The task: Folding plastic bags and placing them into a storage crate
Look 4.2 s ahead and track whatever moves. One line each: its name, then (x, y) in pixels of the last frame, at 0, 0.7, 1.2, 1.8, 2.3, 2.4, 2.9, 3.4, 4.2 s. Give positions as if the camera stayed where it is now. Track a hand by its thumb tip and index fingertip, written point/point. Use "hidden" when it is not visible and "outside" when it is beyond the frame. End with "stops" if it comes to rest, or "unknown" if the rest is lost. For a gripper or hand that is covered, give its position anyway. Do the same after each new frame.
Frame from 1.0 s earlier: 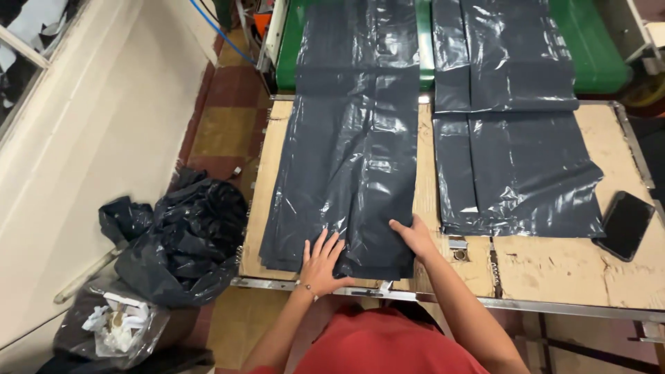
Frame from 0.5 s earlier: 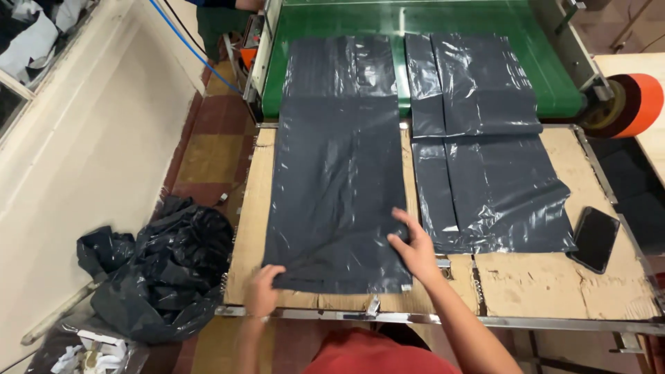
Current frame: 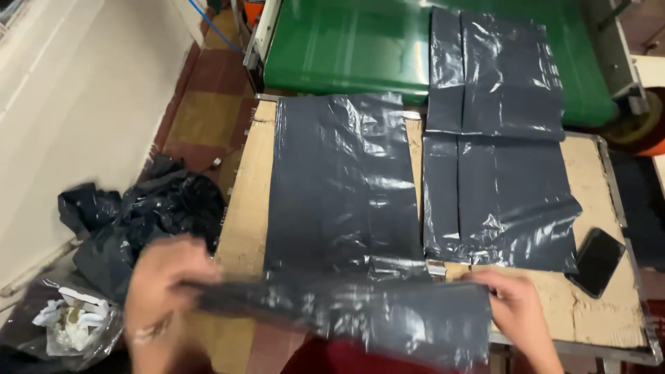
dark gray plastic bag stack: (343, 234) (340, 177) (340, 177) (338, 211) (334, 233) (338, 251) (308, 246) (301, 247) (301, 247)
dark gray plastic bag stack: (497, 143) (497, 143) (497, 143) (497, 143) (497, 143) (497, 143) (497, 143) (495, 172) (554, 282)
left hand: (198, 289)/(219, 275) (278, 156)/(268, 154) (363, 192)/(356, 173) (264, 180)/(256, 177) (318, 303)/(308, 302) (324, 294)/(318, 293) (278, 234)/(266, 222) (479, 279)/(467, 237) outside
right hand: (478, 289)/(461, 276) (390, 140)/(397, 137) (383, 116)/(394, 110) (405, 247)/(393, 231) (323, 294)/(314, 273) (328, 314)/(325, 300) (452, 261)/(450, 255) (566, 202)/(581, 189) outside

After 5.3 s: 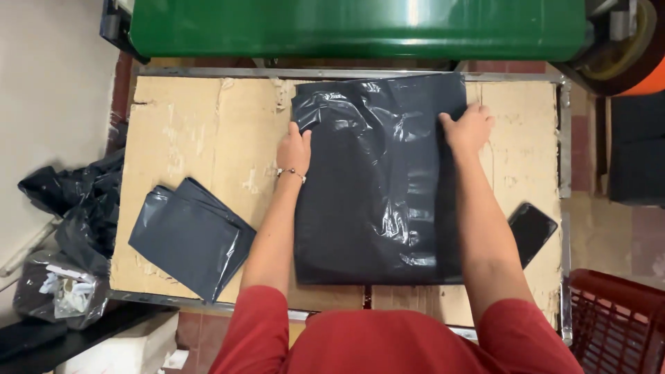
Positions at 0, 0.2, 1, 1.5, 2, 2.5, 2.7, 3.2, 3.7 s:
dark gray plastic bag stack: (192, 238) (192, 238) (192, 238) (192, 238) (192, 238) (192, 238) (195, 238) (222, 225) (215, 236)
dark gray plastic bag stack: (379, 182) (376, 181) (377, 231) (379, 234) (410, 239) (408, 271) (401, 248) (347, 240) (207, 234)
left hand: (310, 133)/(292, 123) (337, 149)/(313, 124) (299, 198)/(295, 189) (333, 299)/(325, 295) (369, 207)/(362, 216) (356, 254)/(354, 249) (174, 219)/(169, 217) (169, 199)/(168, 203) (155, 225)/(147, 222)
right hand: (444, 118)/(468, 111) (430, 122)/(463, 110) (463, 269)/(446, 255) (334, 301)/(337, 267) (439, 276)/(425, 272) (434, 252)/(434, 233) (414, 247)/(419, 233) (343, 246)/(346, 234) (205, 231)/(196, 214)

